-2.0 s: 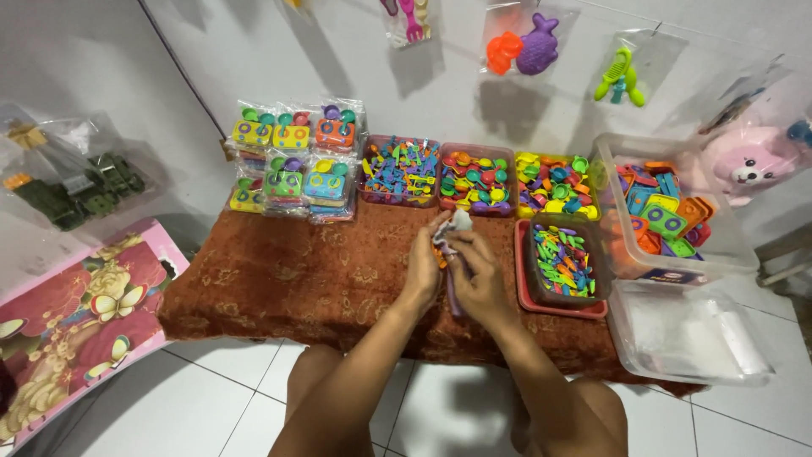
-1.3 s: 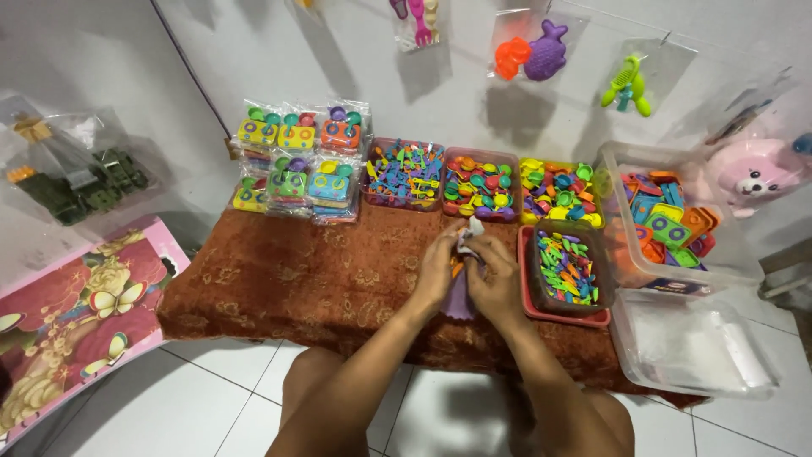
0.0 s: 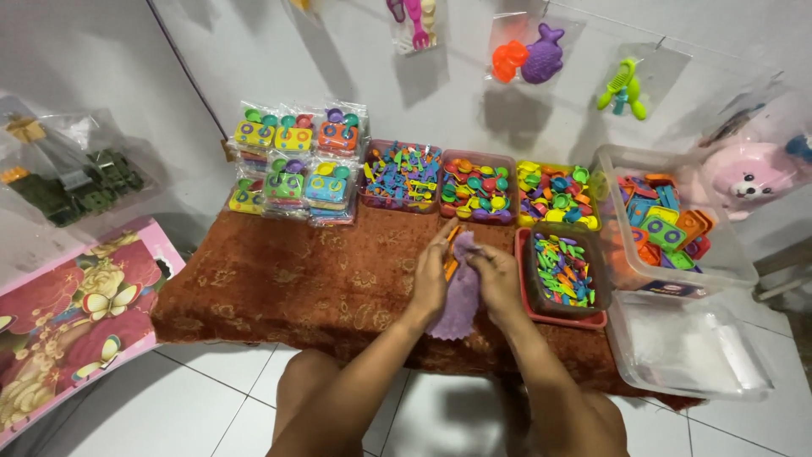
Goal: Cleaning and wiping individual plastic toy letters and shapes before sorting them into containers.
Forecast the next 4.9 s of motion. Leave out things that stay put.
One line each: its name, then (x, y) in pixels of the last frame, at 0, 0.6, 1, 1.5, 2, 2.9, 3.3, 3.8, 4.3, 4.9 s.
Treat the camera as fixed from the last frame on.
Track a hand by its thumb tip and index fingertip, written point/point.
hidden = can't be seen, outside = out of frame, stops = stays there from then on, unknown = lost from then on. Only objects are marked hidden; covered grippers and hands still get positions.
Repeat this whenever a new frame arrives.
orange toy stove: (452, 258) (439, 253) (437, 241) (437, 251) (449, 254) (454, 258) (462, 255) (459, 265) (461, 269) (462, 274)
purple and white cloth: (458, 291) (452, 261) (447, 255) (445, 280) (449, 287) (460, 289) (459, 296) (479, 286) (482, 288) (481, 277)
left hand: (446, 244)/(456, 219) (427, 237)/(440, 214) (428, 234)/(443, 215) (428, 236)/(443, 216) (447, 244)/(460, 223) (452, 248)/(463, 234) (465, 248)/(474, 239) (458, 235)/(467, 247) (465, 235)/(471, 253) (469, 238)/(474, 268)
right hand: (468, 258)/(461, 255) (458, 268)/(442, 258) (455, 276)/(437, 271) (462, 264)/(450, 256) (457, 254)/(467, 238) (463, 258)/(470, 253) (473, 252)/(477, 251) (468, 253)/(474, 244) (472, 256)/(477, 249) (473, 250)/(475, 245)

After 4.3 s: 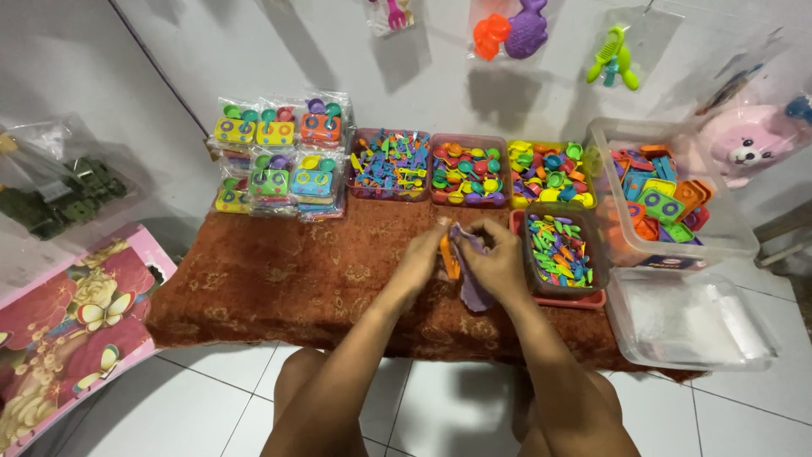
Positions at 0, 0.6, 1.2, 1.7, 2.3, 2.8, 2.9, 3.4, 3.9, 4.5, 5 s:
orange toy stove: (449, 255) (451, 260) (446, 255) (456, 246) (449, 238) (455, 229) (457, 228) (455, 224) (460, 226) (447, 237) (456, 230)
purple and white cloth: (472, 273) (470, 261) (470, 261) (474, 280) (456, 275) (470, 271) (464, 284) (458, 289) (472, 265) (461, 272) (471, 281)
left hand: (451, 220)/(460, 238) (455, 223)/(463, 253) (447, 218)/(455, 245) (454, 242)/(470, 225) (443, 250)/(467, 213) (459, 239)/(463, 216) (460, 241)/(463, 216) (452, 230)/(456, 201) (460, 236)/(465, 207) (437, 227)/(450, 205) (457, 241)/(463, 216)
right hand: (460, 240)/(464, 234) (461, 235)/(462, 229) (458, 246)/(457, 238) (470, 240)/(473, 234) (461, 241)/(463, 234) (471, 235)/(473, 227) (467, 241)/(471, 231) (454, 254)/(459, 243) (472, 230)/(481, 225) (458, 233)/(466, 230) (471, 231)/(474, 221)

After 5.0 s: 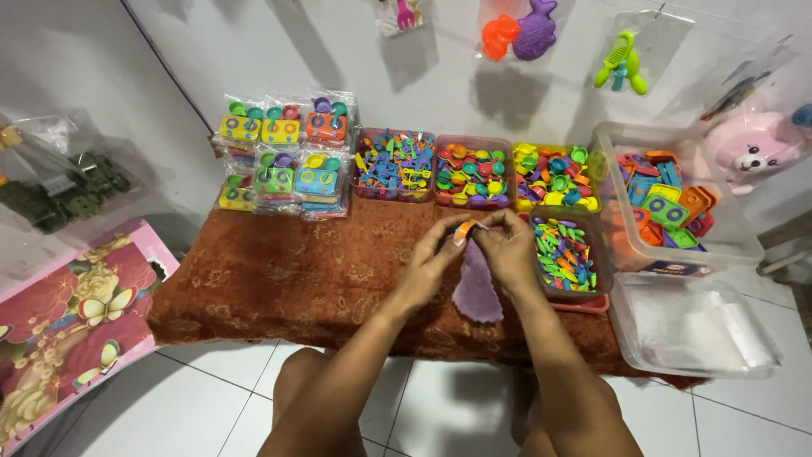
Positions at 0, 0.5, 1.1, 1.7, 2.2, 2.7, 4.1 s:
orange toy stove: (463, 231) (453, 231) (443, 234) (440, 235) (438, 233) (436, 241) (420, 216)
purple and white cloth: (476, 282) (474, 238) (462, 261) (455, 242) (452, 241) (453, 231) (436, 241)
left hand: (464, 242)/(470, 217) (443, 222)/(453, 205) (431, 223)/(443, 218) (435, 221)/(448, 220) (432, 220)/(445, 223) (429, 223)/(441, 212) (418, 221)/(426, 203)
right hand: (477, 232)/(481, 222) (473, 230)/(478, 222) (468, 231)/(471, 222) (459, 241)/(458, 230) (458, 242)/(454, 232) (453, 241)/(453, 235) (442, 254)/(443, 248)

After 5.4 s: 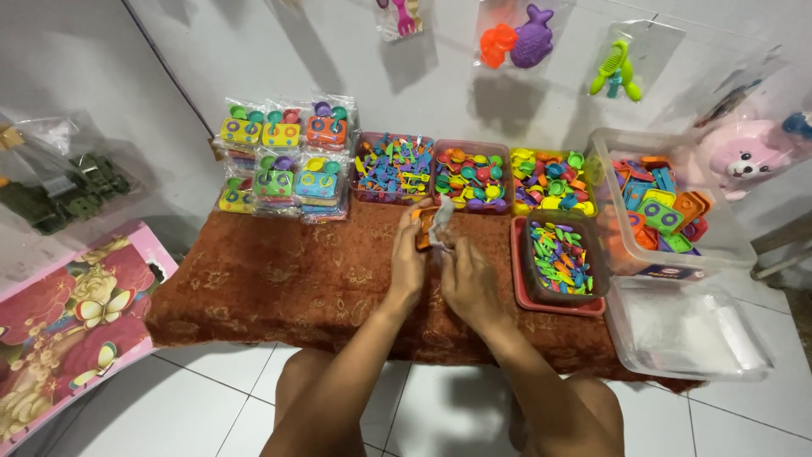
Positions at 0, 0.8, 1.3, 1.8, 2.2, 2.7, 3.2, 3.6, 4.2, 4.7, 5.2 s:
orange toy stove: (424, 227) (438, 228) (445, 232) (454, 232) (452, 232) (461, 244) (459, 261) (453, 259) (436, 281) stops
purple and white cloth: (441, 226) (449, 274) (456, 277) (462, 278) (461, 280) (474, 274) (476, 246) (490, 242) (505, 245) (502, 250) (489, 278)
left hand: (418, 222)/(427, 199) (438, 226)/(448, 202) (447, 230)/(458, 209) (458, 239)/(468, 218) (456, 235)/(466, 216) (460, 234)/(466, 223) (463, 226)/(465, 246) (465, 273)/(444, 235) (451, 350)/(447, 334) (420, 431)/(410, 426) (476, 268)/(480, 269)
right hand: (445, 256)/(445, 248) (465, 237)/(473, 227) (456, 241)/(466, 220) (464, 243)/(470, 232) (464, 237)/(473, 230) (473, 236)/(477, 232) (469, 236)/(472, 231) (524, 212)/(530, 210) (531, 212)/(538, 208) (524, 219)/(530, 215) (524, 187)/(529, 189)

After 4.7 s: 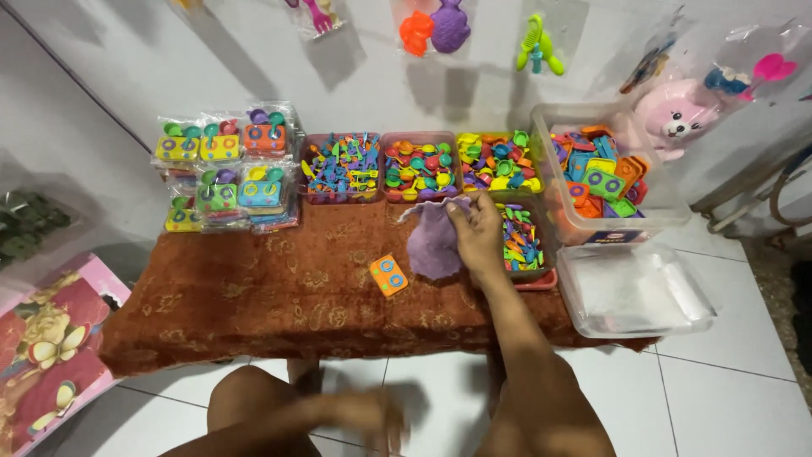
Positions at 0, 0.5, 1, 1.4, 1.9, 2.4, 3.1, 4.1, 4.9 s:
purple and white cloth: (434, 237) (427, 267) (406, 259) (396, 253) (397, 239) (385, 236) (393, 220) (399, 229) (411, 226)
small blue toy pan: hidden hidden hidden (494, 152) (394, 221) (381, 215) hidden hidden hidden
left hand: (382, 425)/(373, 422) (412, 258)/(419, 258) (391, 252)/(403, 247) (361, 225)/(392, 227) (345, 212)/(374, 203) (355, 211)/(367, 196) (379, 218)/(375, 199) (383, 214)/(383, 212) (401, 227)/(391, 211)
right hand: (452, 205)/(456, 201) (452, 174)/(457, 175) (520, 177)/(520, 171) (514, 152)/(517, 152) (410, 216)/(415, 209) (424, 215)/(416, 212) (403, 226)/(412, 204) (396, 236)/(396, 235) (408, 223)/(406, 208)

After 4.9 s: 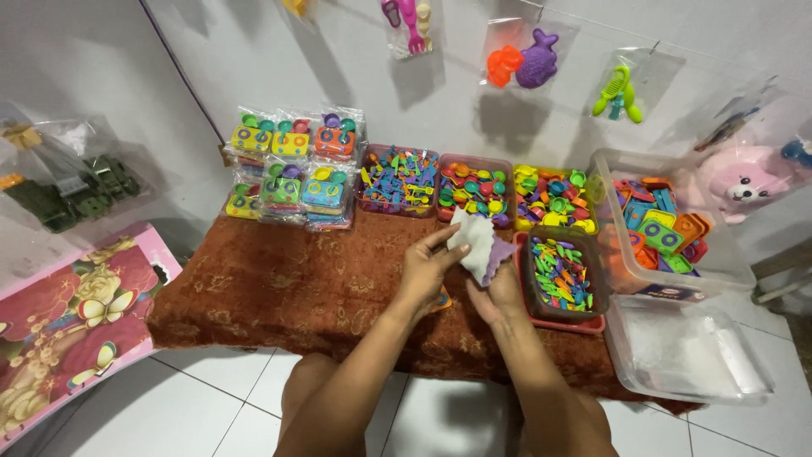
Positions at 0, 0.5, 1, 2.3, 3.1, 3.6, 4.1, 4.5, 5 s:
purple and white cloth: (480, 248) (483, 247) (468, 244) (471, 262) (465, 259) (471, 250) (476, 258) (477, 262) (470, 257)
left hand: (471, 247)/(459, 230) (474, 249)/(461, 233) (461, 232)/(458, 232) (459, 262)/(474, 235) (448, 270)/(459, 237) (453, 264)/(462, 234) (468, 263)/(468, 233) (464, 271)/(468, 238) (453, 268)/(461, 240)
right hand: (478, 245)/(477, 229) (481, 243)/(479, 232) (480, 243)/(470, 232) (482, 236)/(476, 245) (463, 246)/(462, 254) (471, 239)/(469, 252) (482, 238)/(471, 247) (476, 240)/(471, 248) (471, 238)/(467, 240)

